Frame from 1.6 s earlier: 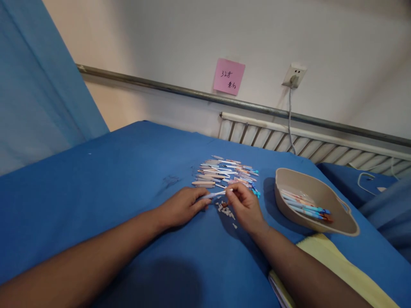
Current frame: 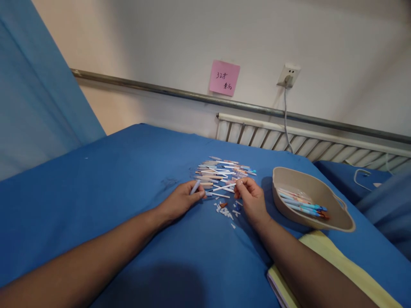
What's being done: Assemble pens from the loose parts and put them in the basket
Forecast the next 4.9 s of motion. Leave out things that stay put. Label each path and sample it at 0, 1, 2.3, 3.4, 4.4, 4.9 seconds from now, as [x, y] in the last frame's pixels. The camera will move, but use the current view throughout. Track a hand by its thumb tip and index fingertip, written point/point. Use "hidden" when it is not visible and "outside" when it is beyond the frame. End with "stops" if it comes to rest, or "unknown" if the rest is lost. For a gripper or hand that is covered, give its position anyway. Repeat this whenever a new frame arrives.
pale blue pen barrel: [195, 188] [193, 186] [200, 189] [208, 208] [209, 195] [201, 201]
white ink refill: [223, 187] [220, 189] [220, 188] [215, 207] [218, 185] [211, 184]
left hand: [206, 192]/[204, 197] [205, 192]/[202, 194] [204, 192]/[211, 188] [215, 213]/[220, 213] [212, 196]/[214, 203] [208, 191]/[211, 198]
right hand: [238, 182]/[237, 188] [227, 189]/[228, 194] [226, 194]/[222, 196] [218, 204]/[211, 191] [250, 187]/[248, 185] [247, 198]/[243, 194]

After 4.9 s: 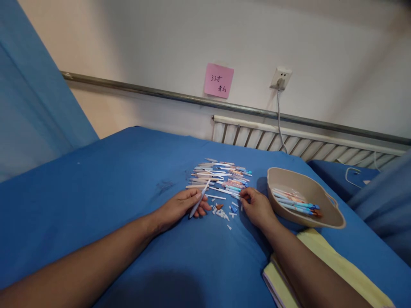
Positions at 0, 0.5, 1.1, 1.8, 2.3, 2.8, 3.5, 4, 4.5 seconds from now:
pale blue pen barrel: [197, 204] [198, 204] [203, 205] [206, 207] [204, 210] [203, 213] [202, 207] [206, 208] [206, 209]
white ink refill: [207, 186] [208, 187] [214, 197] [216, 203] hidden hidden hidden hidden hidden
turquoise upper pen section: hidden [236, 196] [236, 193] [229, 199] [221, 208] [223, 212] [227, 208] stops
left hand: [204, 193]/[207, 200] [206, 195]/[208, 201] [211, 205]/[211, 208] [212, 208]/[211, 212] [213, 212]/[212, 216] [215, 217]/[215, 219] [213, 209]/[210, 201] [212, 204]/[209, 208] [213, 213]/[210, 211]
right hand: [243, 199]/[239, 195] [241, 200]/[239, 196] [240, 192]/[234, 193] [236, 197]/[229, 199] [227, 209]/[221, 208] [223, 218]/[218, 212] [226, 211]/[222, 210] [227, 211]/[222, 209] [225, 212]/[224, 205]

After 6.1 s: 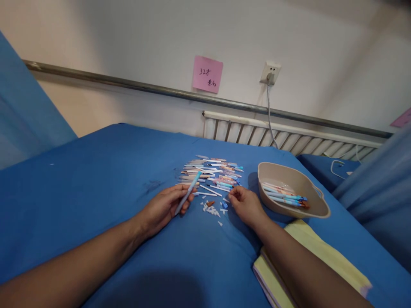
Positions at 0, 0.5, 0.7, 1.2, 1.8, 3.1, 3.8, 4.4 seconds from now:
pale blue pen barrel: [184, 199] [185, 201] [185, 202] [192, 206] [192, 208] [194, 210] stops
turquoise upper pen section: [196, 179] [197, 184] [198, 184] [206, 196] [206, 198] [211, 202] stops
small white pen clicker piece: hidden hidden hidden hidden [215, 218] [220, 198] stops
left hand: [190, 191]/[196, 190] [194, 192]/[199, 199] [194, 192]/[199, 199] [201, 205]/[198, 214] [201, 208]/[199, 214] [202, 212]/[204, 217] stops
right hand: [231, 196]/[230, 198] [228, 201]/[225, 198] [229, 201]/[226, 199] [228, 198]/[225, 198] [219, 220]/[215, 219] [222, 197]/[224, 199] [224, 200]/[223, 202] [224, 201]/[223, 205]

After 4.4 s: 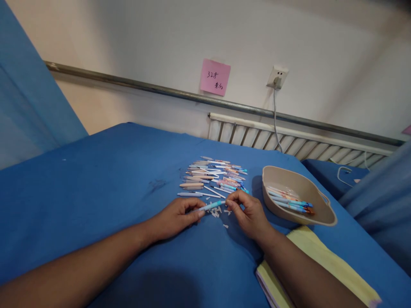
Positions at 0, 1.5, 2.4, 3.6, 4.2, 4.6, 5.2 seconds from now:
pale blue pen barrel: [199, 210] [198, 207] [199, 210] [198, 214] [201, 211] [219, 185] [288, 174]
turquoise upper pen section: [216, 204] [212, 199] [214, 202] [214, 209] [215, 206] [229, 177] [305, 177]
dark blue pen end cap: hidden [228, 204] [228, 193] [222, 204] [226, 203] [237, 171] [316, 179]
left hand: [206, 214]/[208, 216] [207, 209]/[207, 214] [207, 213]/[209, 215] [207, 215]/[208, 224] [208, 214]/[206, 223] [227, 188]/[225, 191] [296, 177]/[292, 178]
right hand: [229, 203]/[227, 206] [230, 206]/[230, 204] [232, 196]/[229, 192] [224, 204]/[227, 205] [232, 198]/[218, 196] [235, 182]/[223, 190] [222, 199]/[213, 191]

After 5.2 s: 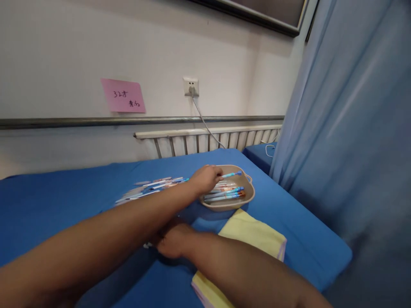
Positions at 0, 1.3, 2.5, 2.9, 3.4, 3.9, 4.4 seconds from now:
pale lavender pen barrel: [117, 246] [117, 246] hidden [120, 246] [110, 241] [104, 240] [102, 239]
white ink refill: [145, 228] [145, 228] [145, 228] [145, 228] [145, 228] [147, 227] [157, 227]
white ink refill: [140, 235] [140, 235] hidden [120, 255] [111, 261] stops
left hand: [222, 179]/[222, 179] [124, 212]/[128, 211] [135, 250]/[143, 242] [121, 233]/[127, 227] [111, 230]/[116, 225] [106, 228]/[111, 225] [104, 226]/[110, 228]
right hand: [148, 238]/[138, 233] [168, 210]/[168, 214] [158, 238]/[153, 236] [155, 245]/[153, 240] [163, 230]/[161, 228] [159, 229]/[161, 227] [172, 228]/[170, 224]

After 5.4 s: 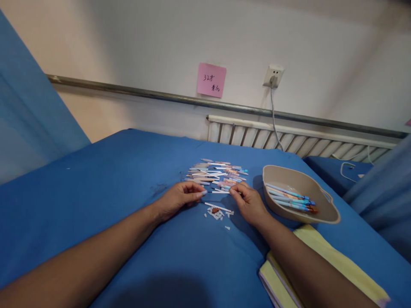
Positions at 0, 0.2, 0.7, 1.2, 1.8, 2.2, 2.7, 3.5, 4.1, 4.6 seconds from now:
pale lavender pen barrel: [196, 195] [200, 202] [208, 210] [205, 215] [190, 192] [200, 207] [189, 196] [190, 187] stops
white ink refill: [220, 192] [217, 199] [217, 202] [218, 205] [200, 183] [218, 200] [222, 191] stops
left hand: [204, 195]/[205, 193] [209, 202]/[209, 201] [219, 209]/[215, 211] [215, 204]/[215, 208] [200, 188]/[201, 189] [209, 202]/[210, 206] [194, 199]/[195, 198] [199, 192]/[200, 194] [205, 194]/[203, 193] [206, 196]/[203, 196]
right hand: [233, 191]/[231, 196] [227, 196]/[225, 201] [218, 209]/[214, 202] [222, 198]/[226, 204] [234, 186]/[232, 191] [230, 190]/[229, 196] [231, 189]/[233, 191] stops

